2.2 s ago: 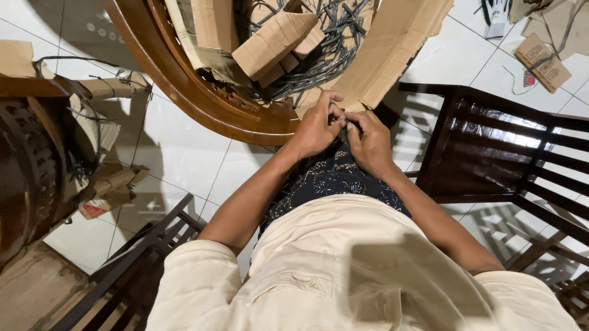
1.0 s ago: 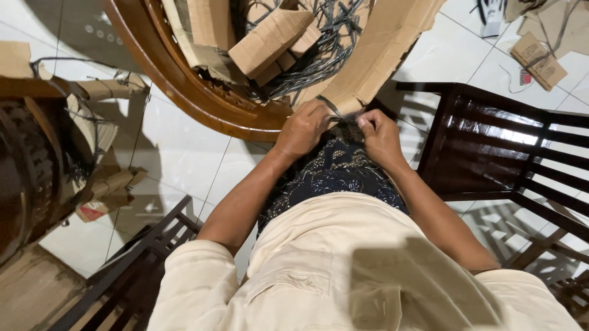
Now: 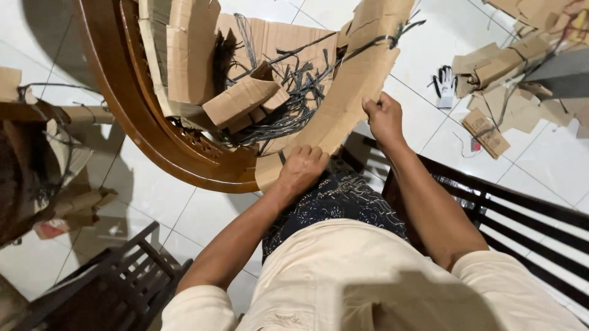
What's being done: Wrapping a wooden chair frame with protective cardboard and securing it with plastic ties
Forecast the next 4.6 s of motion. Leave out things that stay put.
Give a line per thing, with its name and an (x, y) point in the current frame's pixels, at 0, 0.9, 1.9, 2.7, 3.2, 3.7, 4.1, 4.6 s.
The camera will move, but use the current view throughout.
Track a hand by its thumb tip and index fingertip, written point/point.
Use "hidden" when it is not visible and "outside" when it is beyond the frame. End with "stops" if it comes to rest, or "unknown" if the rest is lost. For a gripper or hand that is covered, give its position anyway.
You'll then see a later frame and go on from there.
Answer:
left hand: (322, 160)/(320, 160) (342, 147)/(327, 129) (336, 141)/(322, 131) (331, 147)/(316, 130) (295, 185)/(280, 162) (228, 180)/(220, 172) (208, 169)/(207, 165) (203, 184)/(208, 173)
right hand: (365, 100)/(363, 102) (373, 86)/(396, 72) (323, 126)/(326, 122) (314, 127)/(316, 123) (319, 133)/(325, 130) (293, 157)/(298, 147) (281, 160)/(278, 150) (211, 218)/(212, 208)

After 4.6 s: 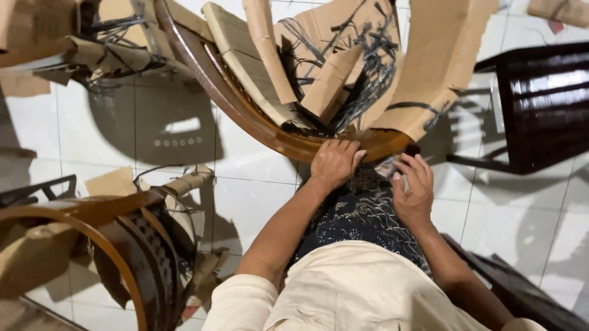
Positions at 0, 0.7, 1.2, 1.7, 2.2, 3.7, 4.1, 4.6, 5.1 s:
brown creased cardboard sheet with slits: (318, 94) (318, 94) (317, 98) (321, 80) (325, 89) (323, 126) (325, 127) (320, 133) (321, 137)
left hand: (363, 153)/(357, 144) (351, 142)/(343, 137) (348, 137)/(340, 131) (317, 117)/(313, 116) (292, 77)/(300, 99) (235, 104)/(205, 89) (243, 112)/(203, 88) (302, 168)/(302, 140) (306, 166)/(307, 129)
right hand: (397, 175)/(394, 164) (391, 104)/(388, 94) (353, 80)/(353, 64) (383, 114)/(392, 113) (383, 157)/(382, 157) (418, 137)/(425, 140) (322, 170)/(323, 132) (320, 133)/(326, 116) (322, 113)/(333, 114)

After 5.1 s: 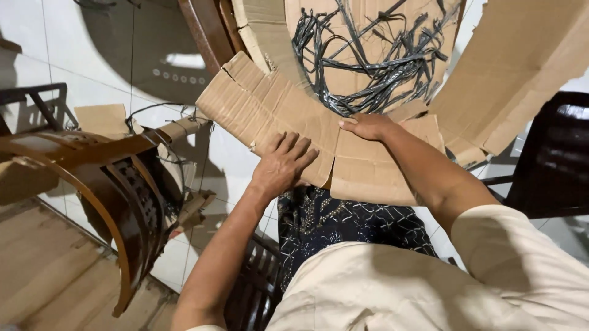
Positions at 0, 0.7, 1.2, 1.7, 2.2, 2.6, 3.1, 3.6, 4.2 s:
brown creased cardboard sheet with slits: (329, 143) (331, 146) (336, 140) (338, 140) (332, 146) (332, 142) (337, 158) (330, 163) (331, 165)
left hand: (304, 186)/(315, 151) (306, 185)/(319, 152) (308, 182)/(321, 148) (310, 173)/(321, 148) (309, 162)/(318, 150) (310, 161)/(319, 149) (326, 167)/(323, 163) (348, 210)/(354, 176) (306, 150)/(257, 141)
right hand: (338, 123)/(350, 119) (364, 122)/(387, 123) (388, 112)/(418, 103) (395, 117)/(405, 102) (355, 133)/(361, 131) (370, 110)/(386, 111) (337, 140)/(343, 138) (324, 141)/(329, 131) (314, 147)/(317, 132)

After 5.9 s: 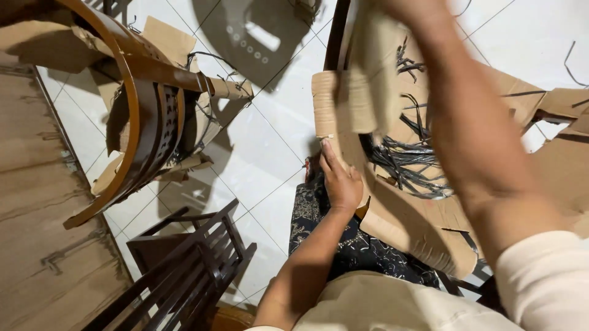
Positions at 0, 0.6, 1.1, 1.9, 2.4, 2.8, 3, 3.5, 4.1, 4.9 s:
pale folded cardboard with green mark: (373, 64) (359, 47) (404, 115) stops
dark plastic tie: hidden hidden hidden hidden hidden hidden (392, 162) (384, 160) (455, 159) outside
left hand: (351, 171)/(324, 143) (349, 169)/(320, 141) (349, 171)/(324, 142) (381, 239)/(380, 211) (382, 239)/(394, 217) (382, 239)/(392, 218) (385, 240)/(393, 218) (380, 243)/(392, 219) (383, 239)/(390, 222) (386, 243)/(387, 223)
right hand: (311, 32)/outside (337, 77)/(353, 51) (371, 198)/(371, 179) (398, 207)/(396, 193) (388, 192)/(393, 194) (395, 164)/(400, 163) (393, 160)/(393, 163) (384, 167)/(382, 161) (461, 173)/(460, 160) outside

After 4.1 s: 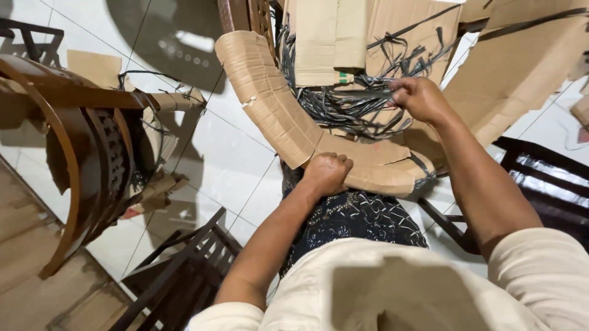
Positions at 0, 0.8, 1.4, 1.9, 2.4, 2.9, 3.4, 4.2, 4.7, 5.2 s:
dark plastic tie: (385, 87) (532, 67) (519, 75) (504, 72) (385, 123) (374, 139) (404, 88) (339, 134) (339, 135) (334, 131)
left hand: (345, 188)/(346, 170) (348, 191)/(343, 171) (348, 186)/(345, 170) (361, 189)/(362, 165) (366, 170)/(374, 133) (366, 154)/(365, 163) (364, 186)/(364, 162) (305, 184)/(306, 181) (325, 174)/(325, 175) (315, 182)/(313, 187)
right hand: (394, 98)/(391, 88) (542, 80)/(545, 64) (520, 88)/(531, 70) (506, 86)/(512, 67) (399, 112)/(400, 97) (382, 140)/(379, 112) (414, 78)/(409, 83) (343, 134)/(340, 134) (351, 137)/(351, 142) (341, 134)/(339, 140)

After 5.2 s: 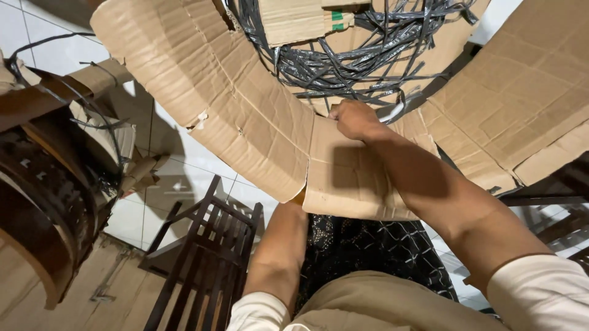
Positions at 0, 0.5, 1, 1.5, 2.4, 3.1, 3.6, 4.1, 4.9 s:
dark plastic tie: (329, 110) (332, 113) (337, 177) (336, 211) (336, 240) (355, 208) (354, 221) (351, 216) (345, 225)
left hand: (314, 179)/(311, 184) (328, 188)/(321, 198) (321, 237)/(308, 245) (335, 247)/(331, 240) (345, 246)/(337, 251) (337, 223)/(352, 212) (340, 215)/(345, 213) (341, 221)/(346, 220) (349, 254)/(366, 236)
right hand: (341, 119)/(338, 124) (343, 120)/(346, 124) (342, 195)/(349, 193) (343, 217)/(350, 214) (341, 247)/(339, 238) (349, 215)/(343, 216) (357, 232)/(355, 233) (353, 223)/(354, 220) (357, 216)/(351, 212)

